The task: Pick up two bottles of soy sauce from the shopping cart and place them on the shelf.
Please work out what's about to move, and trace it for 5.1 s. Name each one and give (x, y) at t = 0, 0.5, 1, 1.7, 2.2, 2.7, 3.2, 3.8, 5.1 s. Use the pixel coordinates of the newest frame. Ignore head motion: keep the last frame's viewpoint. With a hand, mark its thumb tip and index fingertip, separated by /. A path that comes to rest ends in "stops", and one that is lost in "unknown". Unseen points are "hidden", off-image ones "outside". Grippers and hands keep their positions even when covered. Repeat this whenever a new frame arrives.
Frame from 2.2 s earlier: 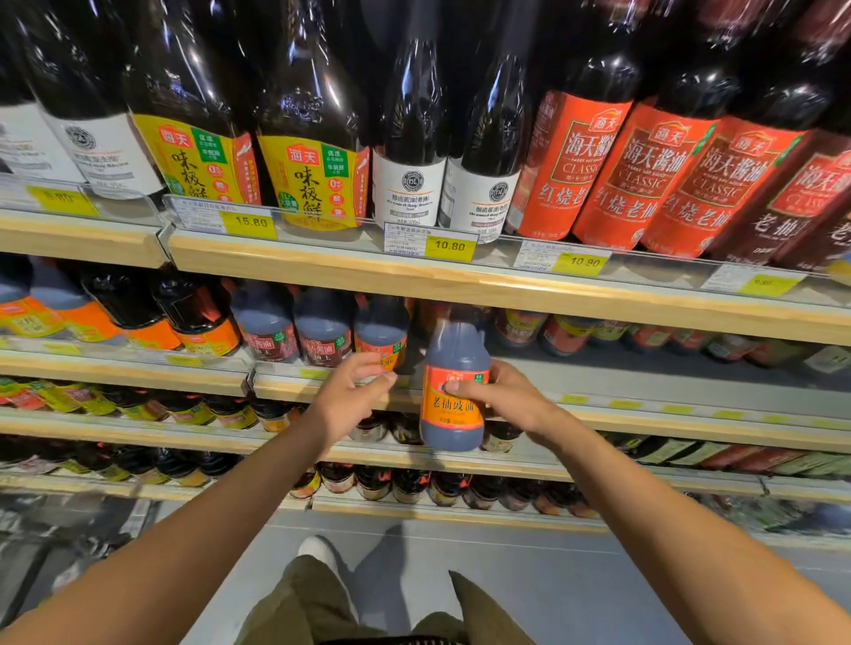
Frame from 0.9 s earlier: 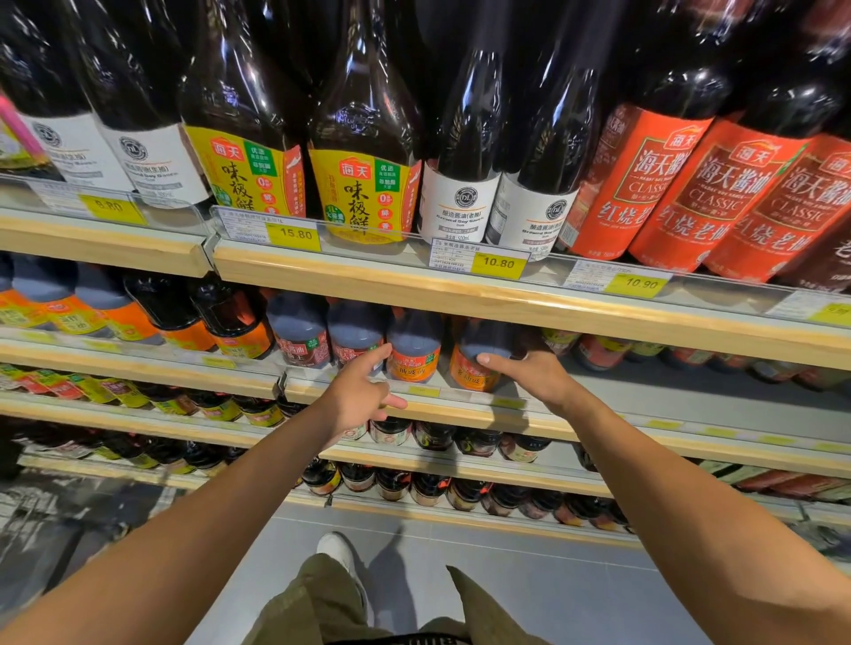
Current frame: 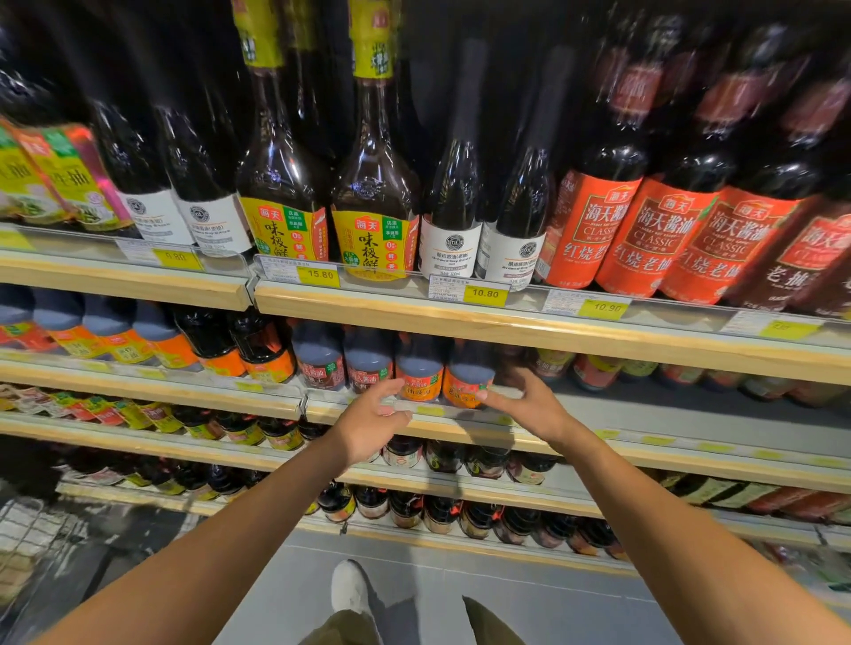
left hand: (410, 409)/(405, 376) (346, 479)/(322, 410) outside outside outside outside outside outside outside
right hand: (478, 393)/(497, 370) (413, 445)/(433, 361) (97, 549)/(71, 452) outside outside outside outside outside outside

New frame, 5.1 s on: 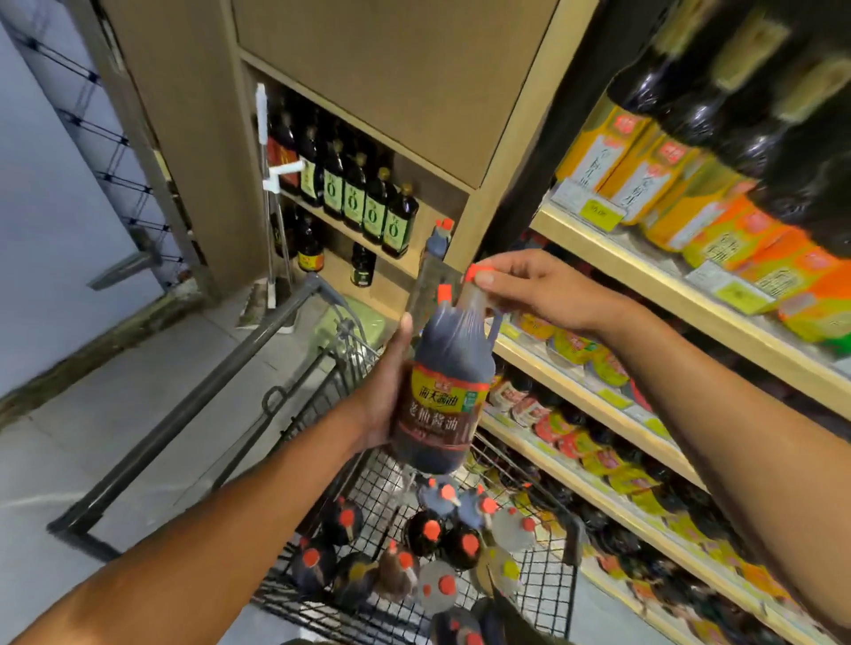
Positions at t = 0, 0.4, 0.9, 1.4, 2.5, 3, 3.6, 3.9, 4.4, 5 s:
brown-label soy sauce jug with red cap: (447, 383) (434, 389) (320, 397) (280, 414) (285, 400) (386, 372) (754, 592) outside outside hidden
brown-label soy sauce jug with red cap: (343, 520) (343, 520) (343, 520) (341, 511) (381, 393) (501, 356) outside outside hidden hidden
left hand: (409, 320)/(474, 367) (447, 396)/(454, 376) (347, 415)/(319, 381) (304, 433)/(277, 392) (298, 410)/(300, 377) (383, 350)/(407, 345) (825, 611)/(720, 531) outside unknown
right hand: (469, 275)/(461, 293) (447, 276)/(438, 300) (406, 422)/(403, 433) (338, 530)/(352, 519) (401, 359)/(392, 356) (537, 252)/(518, 280) outside outside unknown

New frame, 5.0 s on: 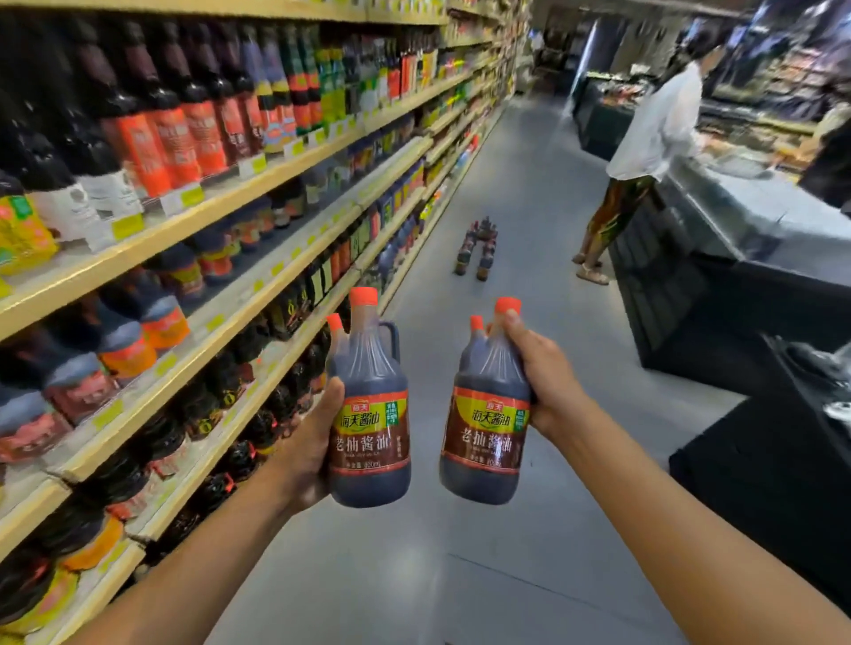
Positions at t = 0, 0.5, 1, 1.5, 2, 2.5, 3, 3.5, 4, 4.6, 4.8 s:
brown-label soy sauce jug with red cap: (368, 412) (433, 301) (385, 256) (321, 248) (303, 263) (277, 290) (265, 295) (255, 295) (255, 289) (255, 295) (252, 300)
brown-label soy sauce jug with red cap: (487, 415) (506, 311) (441, 248) (363, 239) (321, 245) (287, 242) (247, 250) (234, 259) (228, 263) stops
left hand: (354, 392)/(381, 388) (434, 277)/(438, 299) (393, 231)/(389, 256) (323, 221)/(320, 251) (291, 242)/(295, 261) (264, 277)/(270, 286) (264, 272)/(252, 296) (255, 271)/(242, 300) (258, 272)/(246, 292) (259, 275)/(246, 300) (253, 278)/(239, 305)
right hand: (503, 316)/(488, 340) (517, 245)/(505, 263) (434, 194)/(426, 214) (341, 187)/(338, 213) (292, 197)/(290, 221) (266, 213)/(267, 220) (246, 251)/(236, 249) (222, 234)/(217, 237) (228, 259)/(239, 260) (232, 256)/(230, 266) (232, 257)/(228, 267)

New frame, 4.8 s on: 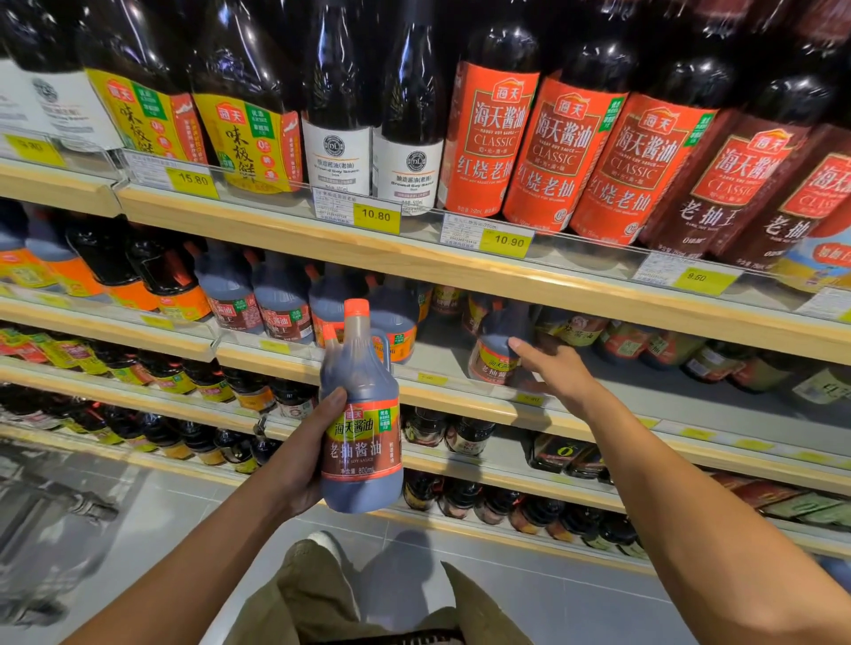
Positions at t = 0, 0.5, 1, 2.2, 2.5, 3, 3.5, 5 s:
brown-label soy sauce jug with red cap: (359, 422) (334, 415) (339, 414) (498, 403) (524, 359) (515, 345) (516, 349) (508, 345)
brown-label soy sauce jug with red cap: (499, 343) (457, 335) (440, 332) stops
left hand: (357, 409)/(384, 400) (329, 398)/(360, 395) (331, 401)/(363, 392) (486, 377)/(479, 375) (436, 376)/(433, 361) (438, 371)/(430, 341) (431, 370)/(423, 339) (418, 426)/(393, 367)
right hand: (509, 342)/(513, 345) (464, 328)/(475, 350) (449, 335)/(456, 342) (488, 408)/(492, 388) (511, 361)/(524, 346) (506, 359)/(519, 351) (514, 358)/(520, 356) (495, 392)/(525, 330)

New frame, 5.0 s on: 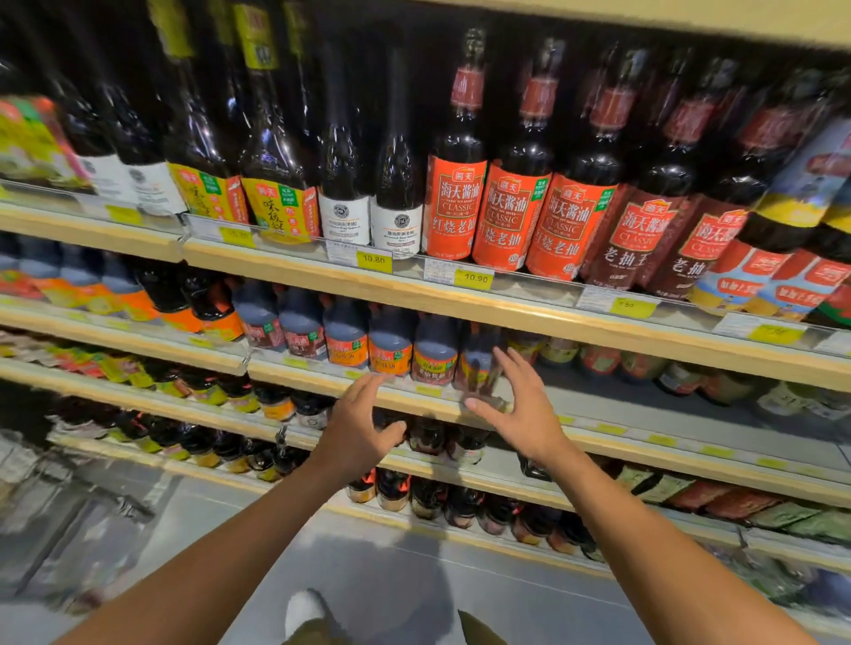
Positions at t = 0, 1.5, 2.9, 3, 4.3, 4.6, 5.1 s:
left hand: (405, 423)/(387, 377) outside outside outside outside outside outside
right hand: (467, 397)/(495, 347) outside outside outside outside outside outside

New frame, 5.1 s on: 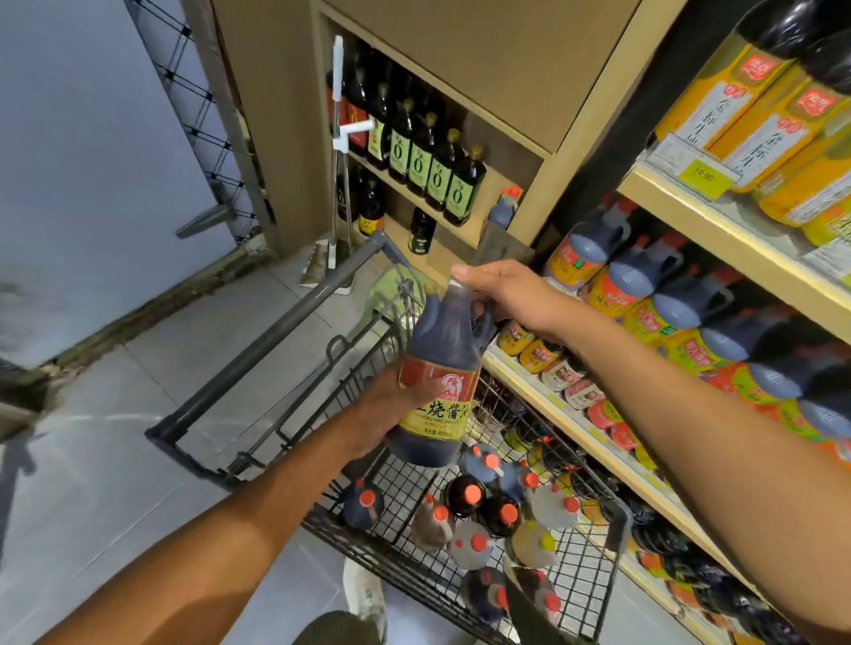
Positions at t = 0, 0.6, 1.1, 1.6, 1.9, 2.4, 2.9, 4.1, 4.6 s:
yellow-label soy sauce jug with gold cap: (437, 382) (295, 390) (288, 398) (291, 399) (341, 368) (522, 344) (824, 549) outside outside
red-label soy sauce jug with red cap: (362, 504) (362, 504) (357, 502) (393, 477) (447, 403) (664, 384) outside hidden hidden
left hand: (458, 390)/(449, 369) (333, 411)/(299, 369) (313, 413)/(283, 369) (309, 404)/(291, 369) (359, 372)/(357, 346) (560, 323)/(560, 333) outside unknown
right hand: (448, 270)/(463, 308) (376, 489)/(377, 501) (355, 514)/(359, 502) (395, 467)/(402, 469) (461, 373)/(468, 385) (748, 279)/(718, 301) outside unknown

